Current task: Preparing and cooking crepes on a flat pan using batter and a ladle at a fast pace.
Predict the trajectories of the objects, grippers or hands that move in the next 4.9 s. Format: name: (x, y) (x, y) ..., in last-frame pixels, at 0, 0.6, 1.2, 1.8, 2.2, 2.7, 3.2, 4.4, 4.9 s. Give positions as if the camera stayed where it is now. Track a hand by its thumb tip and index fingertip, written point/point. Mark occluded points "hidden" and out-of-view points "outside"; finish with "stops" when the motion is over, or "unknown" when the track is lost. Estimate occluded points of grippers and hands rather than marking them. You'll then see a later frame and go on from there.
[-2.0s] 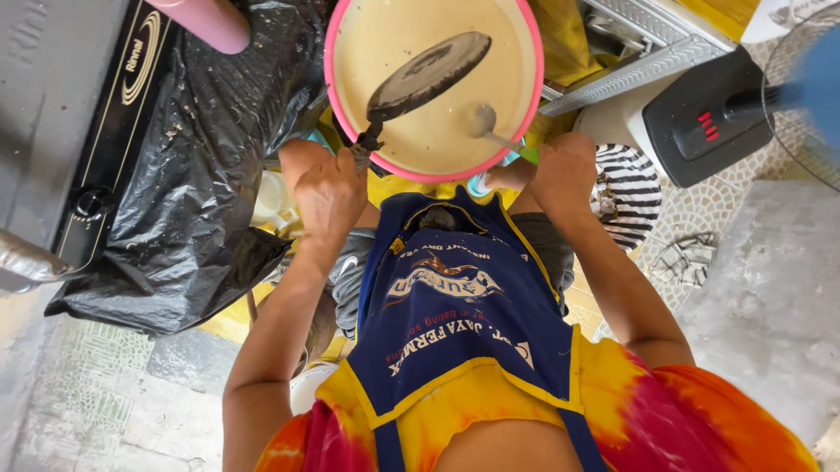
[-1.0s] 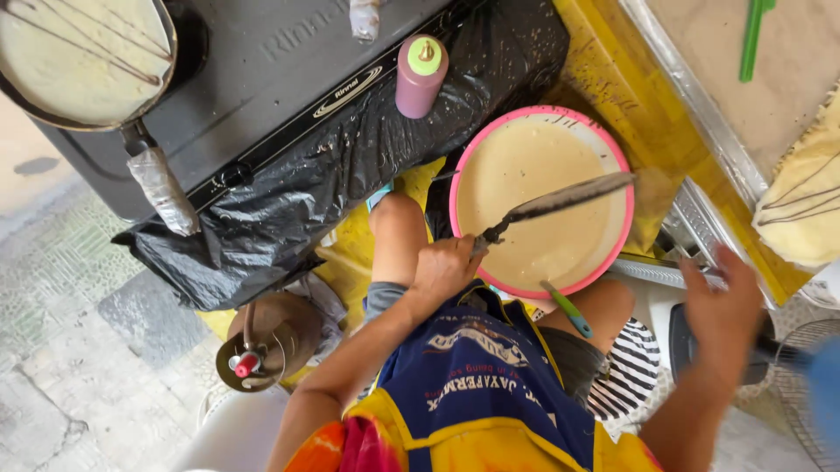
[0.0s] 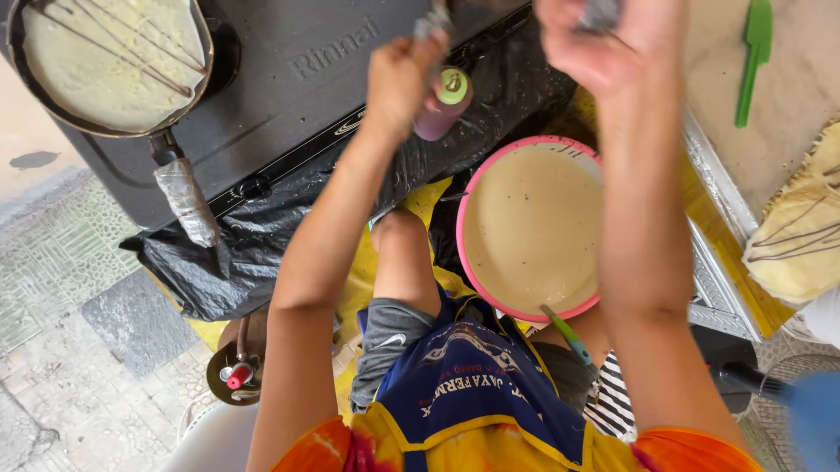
black crepe pan with wrapped handle: (433, 20) outside (424, 64) stops
black crepe pan with wrapped handle: (551, 94) (727, 189) hidden hidden (419, 66) (318, 155) (552, 245) (300, 165) (468, 174)
squeeze bottle with green cap: (444, 105) (444, 105) (444, 105) (444, 105) (448, 106) (454, 107) (620, 314) (507, 147) (477, 134)
left hand: (441, 36)/(440, 62) outside/(414, 14) (414, 238)/(416, 266) (543, 262)/(534, 258) (516, 276)/(498, 257) (361, 303)/(353, 310) (497, 331)/(482, 338) (369, 313)/(366, 322) (457, 319)/(448, 323)

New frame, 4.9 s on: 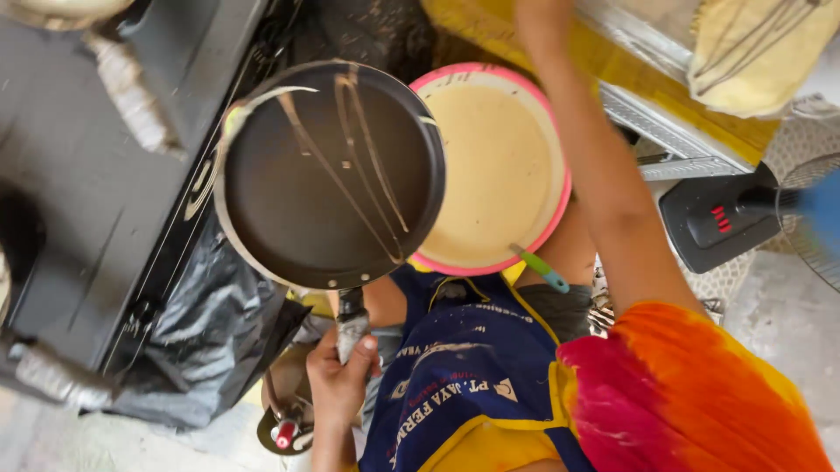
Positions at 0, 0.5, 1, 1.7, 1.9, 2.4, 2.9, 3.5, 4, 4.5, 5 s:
black crepe pan with wrapped handle: (331, 173) (552, 121) (696, 278) (709, 293) (713, 278) (543, 119) (418, 173) (423, 196) (441, 179) (419, 157) (443, 136)
ladle with green handle: (539, 267) (539, 267) (539, 267) (539, 267) (539, 267) (539, 267) (539, 267) (574, 185) (545, 189) (543, 153) (521, 203)
squeeze bottle with green cap: (297, 137) (270, 135) stops
green spatula: hidden hidden (657, 255) (697, 340) (722, 329) (622, 103) hidden hidden hidden hidden hidden
left hand: (372, 336)/(372, 339) (515, 228)/(498, 245) (636, 314)/(609, 318) (646, 325)/(621, 327) (646, 313)/(625, 320) (506, 289)/(500, 281) (421, 301)/(413, 302) (396, 289)/(374, 309) (410, 243)/(404, 263) (392, 246)/(400, 255) (435, 230)/(444, 237)

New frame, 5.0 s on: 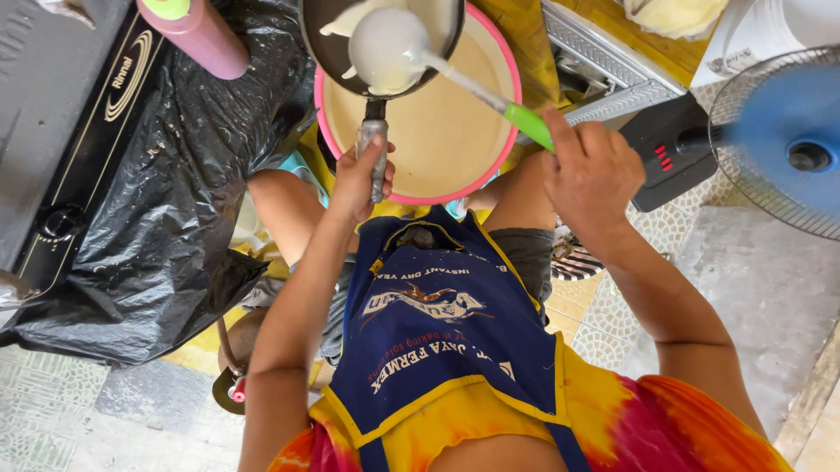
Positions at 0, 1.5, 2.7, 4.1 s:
black crepe pan with wrapped handle: (381, 33) (486, 87) (430, 87) outside
black crepe pan with wrapped handle: (13, 288) (13, 288) (13, 288) outside
ladle with green handle: (453, 76) (488, 100) (484, 178) (492, 187)
left hand: (379, 136)/(390, 149) (426, 201)/(422, 207) (359, 174)/(340, 163) (50, 224)/(89, 221)
right hand: (563, 137)/(548, 107) (590, 161)/(579, 125) (502, 198)/(491, 175) outside

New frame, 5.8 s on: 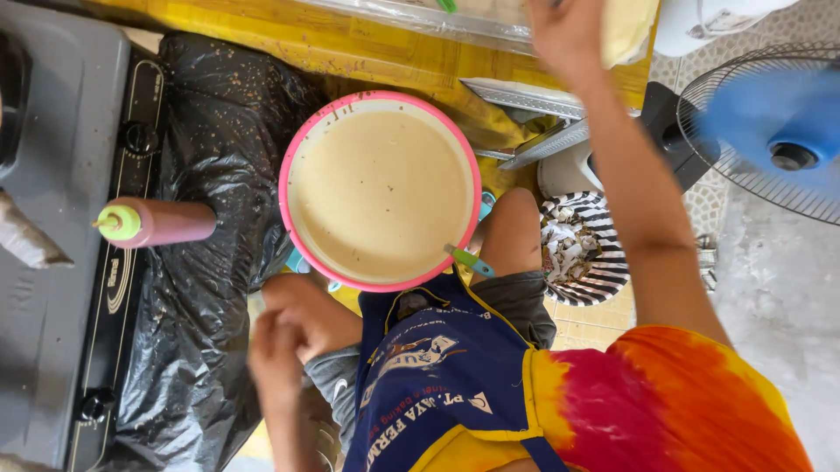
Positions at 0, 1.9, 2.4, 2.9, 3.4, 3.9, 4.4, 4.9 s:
black crepe pan with wrapped handle: hidden (130, 229) outside (245, 284) (382, 231) (307, 244) outside (316, 235)
ladle with green handle: (467, 260) (467, 260) (467, 260) (467, 260) (467, 260) (467, 260) (467, 260) (454, 239)
squeeze bottle with green cap: (157, 222) (157, 222) (157, 222) (286, 264) (442, 283) (364, 213) (108, 290) (130, 292)
left hand: (284, 319)/(290, 315) (276, 313)/(274, 314) outside (302, 380)/(306, 392) (390, 335)/(383, 352) (336, 365)/(336, 378) outside (339, 339)/(326, 349)

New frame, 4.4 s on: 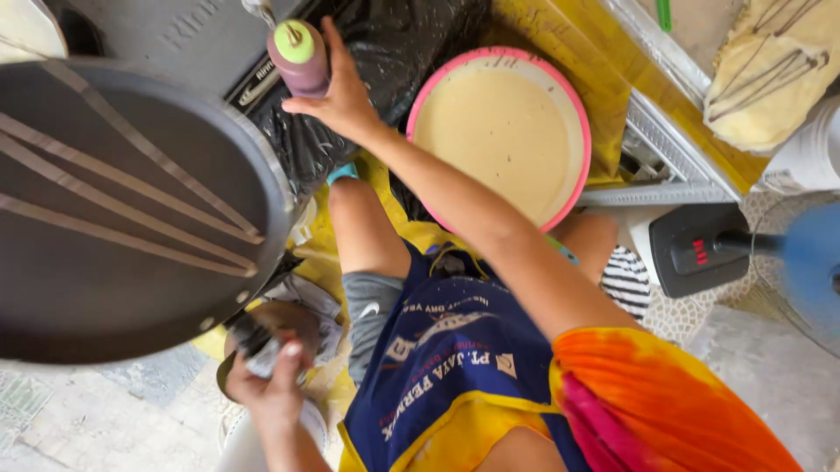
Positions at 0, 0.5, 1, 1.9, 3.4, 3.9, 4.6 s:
black crepe pan with wrapped handle: (125, 210) (451, 145) (470, 138) (456, 109) (558, 150) (564, 154) (544, 136)
ladle with green handle: (562, 249) (548, 217) (604, 173) (563, 104) (627, 140) (628, 142) (624, 184)
left hand: (293, 341)/(280, 333) (422, 245)/(397, 249) (416, 217)/(387, 222) (413, 191)/(421, 210) (497, 251)/(488, 254) (491, 254)/(485, 263) (488, 243)/(476, 250)
right hand: (282, 105)/(326, 19) (555, 236)/(570, 240) (679, 212)/(678, 196) (624, 169)/(630, 131) (683, 227)/(698, 194) (685, 226)/(697, 190) (677, 254)/(698, 234)

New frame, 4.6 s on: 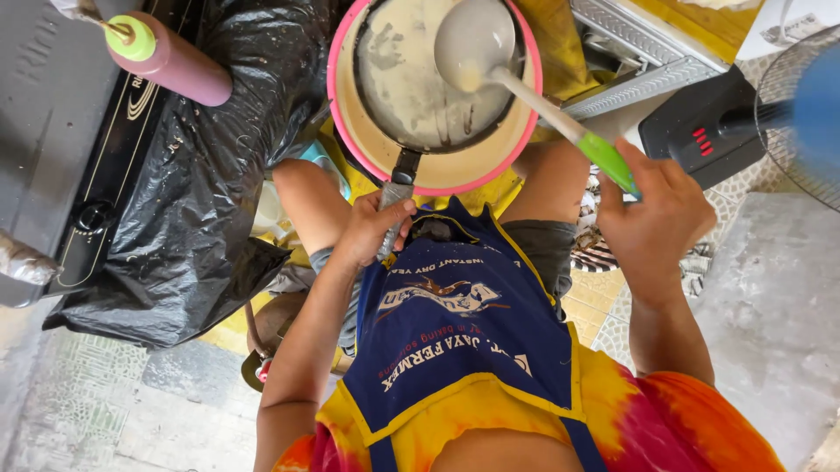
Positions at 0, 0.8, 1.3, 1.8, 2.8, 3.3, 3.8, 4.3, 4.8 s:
black crepe pan with wrapped handle: (76, 8) (76, 8) (76, 8) (76, 8) outside outside outside hidden hidden
black crepe pan with wrapped handle: (433, 72) (435, 66) (443, 68) (394, 80) (316, 21) outside outside stops
ladle with green handle: (535, 102) (509, 139) (500, 165) (521, 174) stops
left hand: (413, 203)/(406, 213) (356, 170)/(340, 169) (375, 182)/(357, 175) (387, 176)/(381, 182) (346, 129)/(350, 142) outside outside (349, 135)/(382, 139) (418, 120)/(419, 114)
right hand: (608, 167)/(621, 139) (537, 168)/(532, 149) (511, 178)/(510, 161) outside unknown

